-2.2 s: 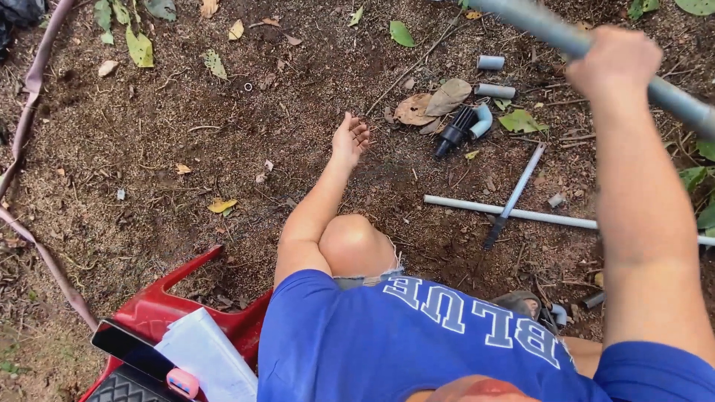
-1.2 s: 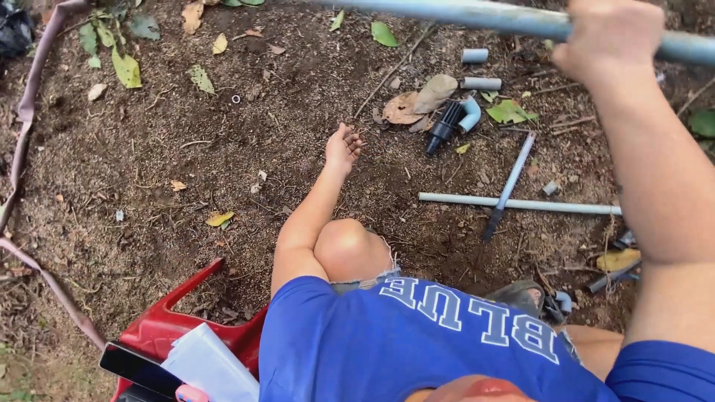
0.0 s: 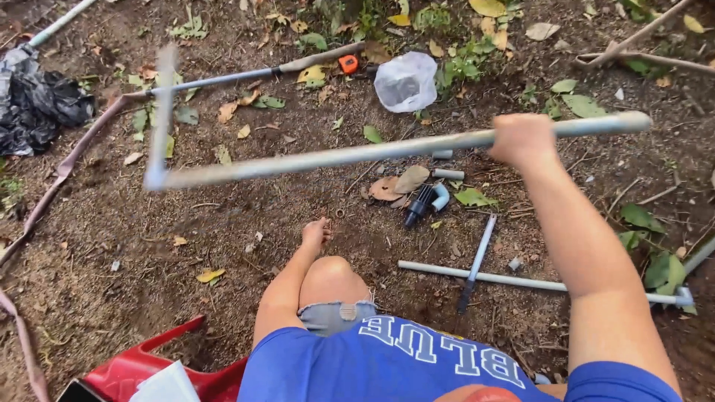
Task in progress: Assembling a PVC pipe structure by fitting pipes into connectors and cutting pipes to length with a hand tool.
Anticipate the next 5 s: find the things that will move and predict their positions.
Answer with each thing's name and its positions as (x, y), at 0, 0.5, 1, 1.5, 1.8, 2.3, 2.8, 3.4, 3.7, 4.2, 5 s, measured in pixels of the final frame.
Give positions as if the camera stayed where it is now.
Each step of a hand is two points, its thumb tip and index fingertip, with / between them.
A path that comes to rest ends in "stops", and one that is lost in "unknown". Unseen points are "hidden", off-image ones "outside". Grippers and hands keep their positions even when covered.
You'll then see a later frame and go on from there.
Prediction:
L-shaped grey PVC pipe: (357, 154) (399, 178) (336, 204) (330, 198) (316, 191) (327, 188) (298, 183) (274, 207) (286, 206) (324, 213) (328, 214)
left hand: (325, 213)/(325, 218) (358, 190)/(338, 161) (383, 219)/(384, 217) (382, 220)/(384, 218) (363, 208)/(363, 206) (397, 224)/(399, 195) (415, 217)/(404, 198) (394, 215)/(389, 206) (411, 225)/(408, 213) (419, 240)/(427, 224) (436, 236)/(435, 215)
right hand: (499, 150)/(503, 141) (512, 168)/(514, 177) (502, 253)/(507, 247) (524, 282)/(532, 281) (530, 263)/(544, 264) (453, 238)/(461, 228) (487, 269)/(497, 274) (447, 305)/(467, 317) (455, 312)/(475, 315) (453, 290)/(465, 295) (466, 278)/(477, 279)

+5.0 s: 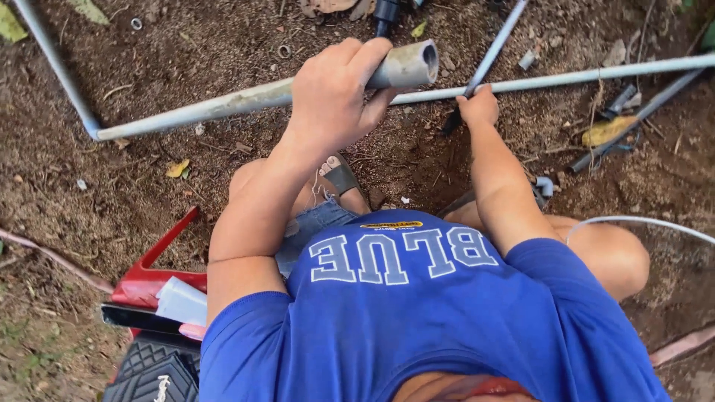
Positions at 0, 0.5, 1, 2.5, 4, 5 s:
L-shaped grey PVC pipe: (212, 109) (176, 76) (181, 70) (189, 65) (187, 92) (180, 80)
hacksaw blade with black handle: (488, 60) (494, 64) (474, 18) (402, 48) (404, 32) outside
left hand: (393, 87)/(384, 53) (373, 5)/outside outside (365, 2)/outside (386, 42)/(392, 27) (382, 27)/(384, 2)
right hand: (460, 96)/(475, 94) (482, 101)/(483, 99) (463, 61)/(473, 34) (396, 74)/(386, 70) (412, 66)/(397, 81) (408, 74)/(396, 88)

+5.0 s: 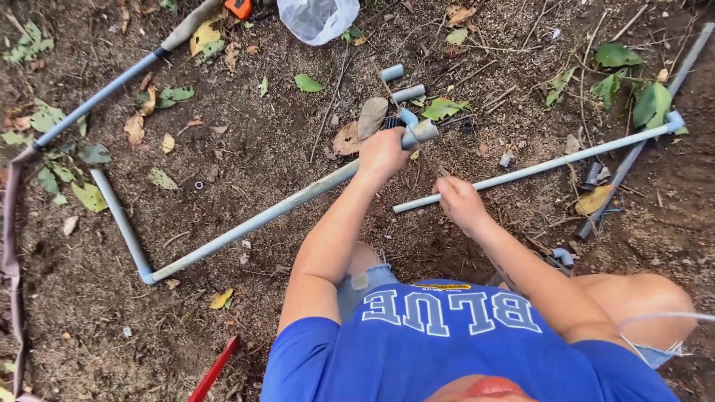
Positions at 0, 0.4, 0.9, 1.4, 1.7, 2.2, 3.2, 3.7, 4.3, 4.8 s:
hacksaw blade with black handle: (416, 138) (408, 129) (412, 138) (407, 133) (397, 111) (402, 122) (406, 147) (403, 136) (415, 160) (417, 162)
left hand: (410, 156)/(407, 141) (406, 156)/(404, 141) (400, 155)/(399, 141) (396, 151)/(396, 139) (403, 162)/(404, 151) (400, 153)/(402, 137) (395, 151)/(391, 138) (400, 153)/(396, 144) (400, 155)/(397, 141) (400, 153)/(396, 139)
right hand: (439, 182)/(431, 194) (438, 182)/(429, 193) (436, 184)/(430, 198) (427, 176)/(425, 192) (422, 164)/(417, 180) (427, 171)/(424, 185) (427, 183)/(425, 199) (428, 179)/(425, 194) (434, 193)/(429, 209) (442, 201)/(438, 216)

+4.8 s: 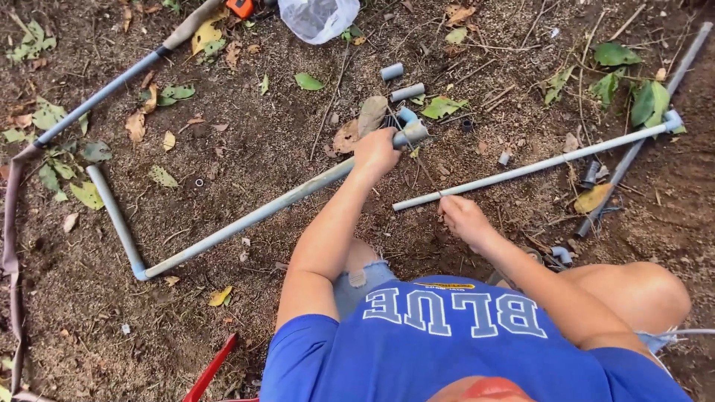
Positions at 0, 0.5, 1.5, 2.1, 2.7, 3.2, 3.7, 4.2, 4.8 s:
L-shaped grey PVC pipe: (263, 213) (261, 212) (267, 214) (257, 213) (263, 216) (254, 213) (271, 210) (278, 206) (274, 210)
hacksaw blade with black handle: (418, 159) (417, 156) (404, 122) (407, 139) (407, 132) (410, 146) (405, 157) (401, 133) (400, 119)
right hand: (443, 197)/(438, 212) (442, 191)/(435, 205) (430, 172)/(421, 187) (430, 184)/(428, 203) (429, 171)/(424, 188) (429, 183)/(426, 200) (427, 189)/(422, 201) (427, 177)/(425, 195) (423, 169)/(421, 188)

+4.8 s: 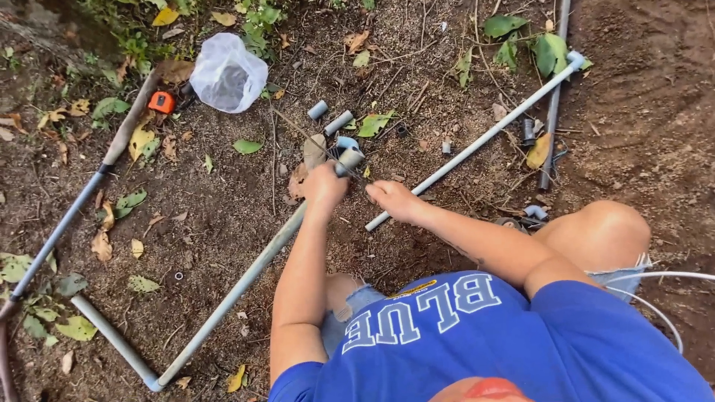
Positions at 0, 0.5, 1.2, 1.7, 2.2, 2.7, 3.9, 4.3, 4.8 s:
L-shaped grey PVC pipe: (248, 279) (237, 282) (243, 284) (233, 287) (237, 288) (243, 288) (238, 287) stops
hacksaw blade with black handle: (328, 154) (341, 174) (322, 143) (341, 167) (330, 152) (320, 143) (321, 153) (323, 153) (315, 144)

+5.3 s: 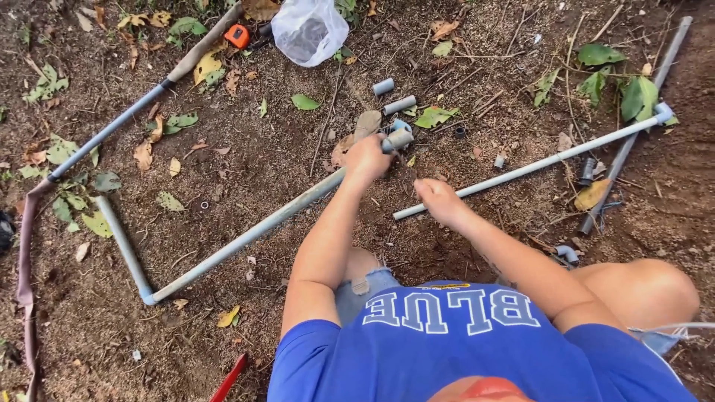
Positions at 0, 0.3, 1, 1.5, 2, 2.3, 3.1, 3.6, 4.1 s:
hacksaw blade with black handle: (391, 143) (385, 123) (395, 144) (388, 147) (390, 132) (396, 151) (397, 150) (397, 146) (391, 128)
right hand: (420, 181)/(414, 195) (416, 173)/(413, 189) (418, 184)/(416, 202) (414, 193)/(418, 209) (416, 180)/(413, 199) (420, 188)/(419, 208) (420, 189)/(418, 207) (418, 184)/(415, 203) (419, 176)/(415, 195)

